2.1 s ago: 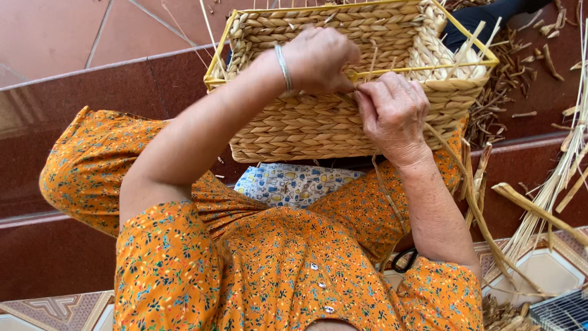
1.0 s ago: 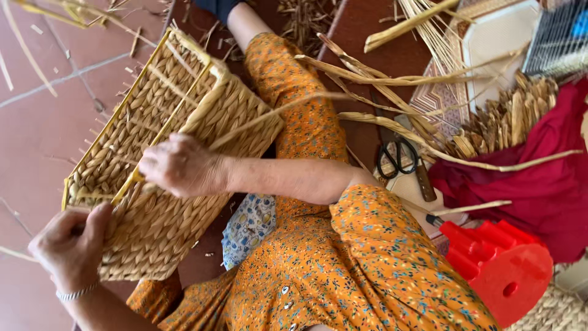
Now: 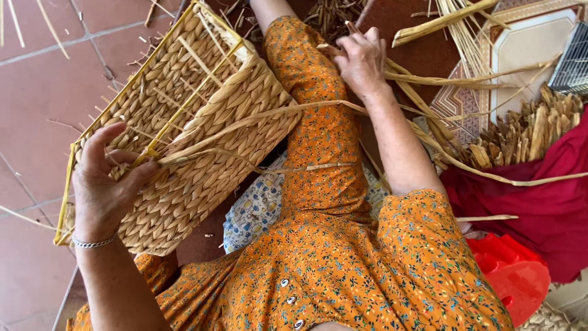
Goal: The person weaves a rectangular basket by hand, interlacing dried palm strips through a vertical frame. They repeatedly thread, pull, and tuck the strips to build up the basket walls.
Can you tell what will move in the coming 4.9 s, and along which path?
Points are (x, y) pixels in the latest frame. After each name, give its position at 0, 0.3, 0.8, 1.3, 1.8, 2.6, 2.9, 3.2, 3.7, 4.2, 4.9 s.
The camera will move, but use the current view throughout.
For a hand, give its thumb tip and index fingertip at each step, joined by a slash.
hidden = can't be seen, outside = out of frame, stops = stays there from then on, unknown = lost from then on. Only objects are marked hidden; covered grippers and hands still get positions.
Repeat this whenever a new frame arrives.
rectangular woven basket with yellow frame: (179, 133) (174, 144) (155, 141) (151, 138) (153, 139) (146, 142) (160, 138) (163, 137) (144, 145) (143, 149) (153, 143)
long dried palm strip: (432, 81) (430, 29) (313, 81) (291, 69) (301, 75) (303, 77) (310, 78) (316, 72) (299, 52) (289, 41) (314, 61)
left hand: (153, 170)/(120, 130) (159, 172)/(94, 133) (176, 164)/(169, 143) (180, 168)/(166, 159) (164, 141)/(148, 117) (171, 142)/(156, 142) (168, 133)/(163, 135) (173, 120)/(161, 105) (179, 144)/(163, 115) (180, 129)/(158, 119) (182, 106)/(164, 102)
right hand: (334, 58)/(337, 45) (341, 46)/(338, 44) (181, 134)/(176, 124) (168, 140)/(163, 136) (192, 132)/(175, 121) (176, 129)/(170, 109) (186, 123)/(197, 110) (201, 114)/(209, 103) (192, 116)/(188, 105) (185, 115)/(188, 97) (190, 119)/(202, 98)

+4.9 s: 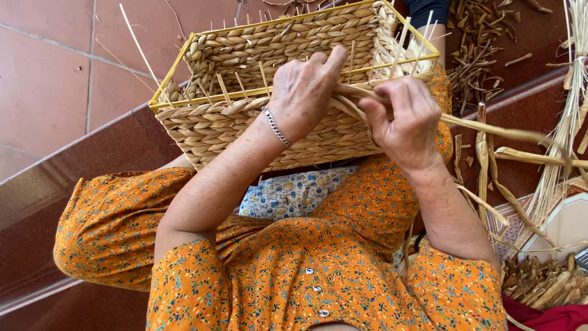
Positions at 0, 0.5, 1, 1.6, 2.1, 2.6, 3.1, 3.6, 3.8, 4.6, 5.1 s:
rectangular woven basket with yellow frame: (294, 89) (292, 89) (290, 94) (307, 103) (352, 114) (326, 109) (300, 110) (279, 93) (277, 94) (271, 96) (276, 95)
long dried palm strip: (469, 125) (477, 138) (485, 141) (514, 162) (463, 183) (422, 182) (452, 171) (445, 148) (438, 140) (467, 159) (468, 146)
left hand: (337, 76)/(330, 62) (328, 108)/(348, 76) (346, 106)/(348, 97) (351, 77)/(347, 80) (332, 94)/(325, 94) (327, 82)/(324, 86) (324, 102)/(325, 95) (318, 116)/(322, 107) (320, 119)/(321, 110) (318, 79)/(331, 65) (337, 115)/(350, 86)
right hand: (359, 101)/(381, 90) (377, 102)/(372, 93) (359, 91)/(385, 73) (409, 103)/(446, 98) (417, 135)/(421, 136) (440, 162)/(446, 166) (560, 139)/(563, 137) (343, 104)/(353, 102) (337, 97)/(350, 97) (378, 138)/(392, 126) (361, 96)/(374, 93)

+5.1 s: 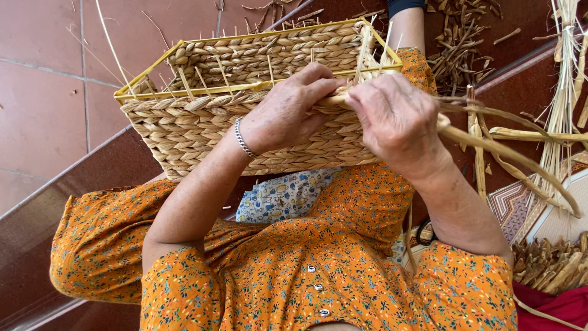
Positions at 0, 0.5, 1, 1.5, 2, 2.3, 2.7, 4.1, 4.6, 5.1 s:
long dried palm strip: (464, 138) (462, 130) (469, 150) (473, 140) (469, 114) (475, 126) (464, 107) (488, 111) (497, 134) (493, 142)
left hand: (325, 116)/(336, 85) (331, 110)/(340, 71) (335, 92)/(332, 86) (350, 106)/(331, 92) (320, 100)/(316, 100) (328, 61)/(329, 59) (325, 66)/(328, 40) (347, 114)/(344, 106) (351, 71)/(359, 55) (357, 63)/(374, 48)
right hand: (348, 94)/(360, 90) (341, 102)/(355, 100) (363, 129)/(369, 115) (368, 74)/(372, 68) (339, 82)/(370, 84) (389, 105)/(399, 103) (498, 126)/(512, 113) (364, 89)/(396, 81) (402, 96)/(423, 95) (392, 116)/(404, 114)

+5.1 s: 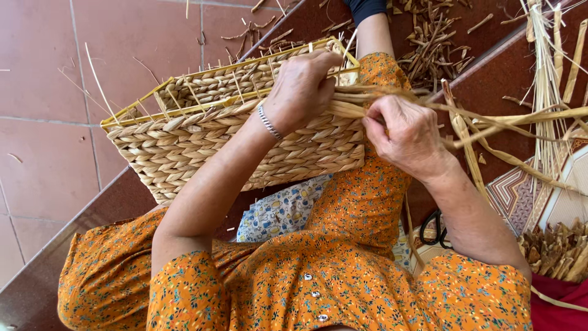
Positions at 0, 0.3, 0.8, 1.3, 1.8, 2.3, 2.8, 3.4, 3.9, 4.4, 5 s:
long dried palm strip: (459, 129) (462, 90) (461, 77) (459, 85) (457, 73) (462, 62) (456, 60) (449, 71) (442, 94) (443, 97) (441, 87)
left hand: (325, 73)/(338, 58) (333, 117)/(339, 86) (334, 102)/(333, 96) (327, 72)/(333, 60) (334, 79)/(336, 74) (340, 107)/(340, 101) (322, 80)/(339, 73) (343, 87)/(348, 89) (352, 79)/(345, 85) (356, 59)/(353, 76) (364, 87)/(368, 66)
right hand: (364, 117)/(374, 113) (362, 94)/(356, 93) (352, 97)/(376, 81) (400, 92)/(411, 92) (407, 141)/(404, 126) (368, 94)/(366, 87) (353, 103)/(349, 90) (342, 109)/(352, 92) (366, 89)/(362, 75) (361, 78)/(364, 81) (378, 64)/(377, 72)

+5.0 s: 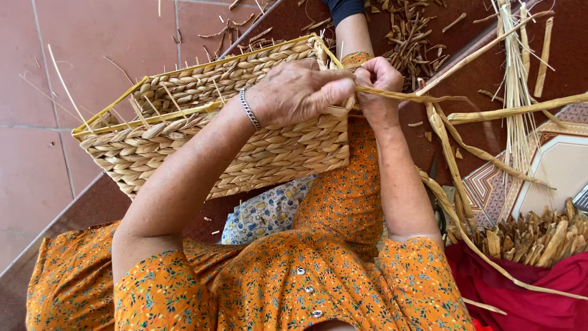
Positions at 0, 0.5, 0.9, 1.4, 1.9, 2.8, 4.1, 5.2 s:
rectangular woven basket with yellow frame: (219, 120) (214, 124) (217, 123) (211, 126) (211, 126) (210, 121) stops
long dried palm strip: (423, 90) (427, 88) (426, 94) (424, 88) (443, 87) (424, 105) (421, 105) (432, 91)
left hand: (346, 95)/(350, 72) (325, 94)/(343, 72) (323, 93)/(326, 65) (323, 83)/(309, 64) (305, 90)/(318, 75) (313, 91)/(317, 76) (307, 87)/(320, 64) (298, 82)/(310, 75)
right hand: (360, 67)/(359, 75) (357, 72)/(355, 53) (345, 69)/(348, 73) (390, 55)/(384, 56) (377, 89)/(376, 89) (479, 67)/(496, 45) (449, 42)/(458, 39) (352, 68)/(352, 66)

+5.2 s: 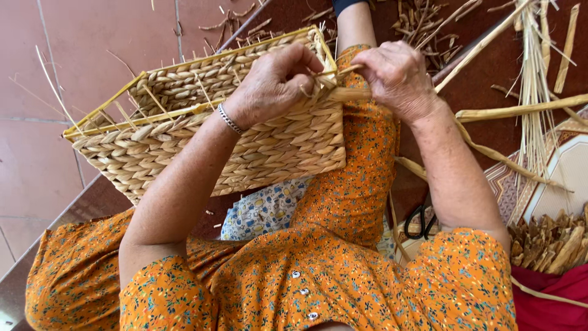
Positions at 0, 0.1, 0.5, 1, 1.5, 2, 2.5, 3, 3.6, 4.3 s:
rectangular woven basket with yellow frame: (211, 116) (212, 118) (212, 117) (209, 118) (205, 121) (212, 130) (210, 124) (214, 127) (327, 60) (408, 39)
long dried palm strip: (439, 88) (444, 87) (432, 94) (439, 100) (439, 109) (434, 110) (444, 125) (430, 89) (355, 46) (429, 47)
left hand: (302, 78)/(314, 71) (314, 81)/(315, 73) (315, 83)/(313, 75) (316, 93)/(316, 75) (315, 75)/(306, 39) (334, 72)/(324, 57) (346, 73)/(331, 75) (351, 69)/(320, 82) (244, 11)/(237, 38) outside
right hand: (358, 65)/(358, 63) (366, 61)/(370, 60) (380, 71)/(390, 68) (382, 76)/(387, 45) (342, 77)/(340, 72) (355, 74)/(349, 69) (363, 104)/(374, 88) (343, 63)/(343, 71) (392, 70)/(391, 63) (501, 109)/(482, 101)

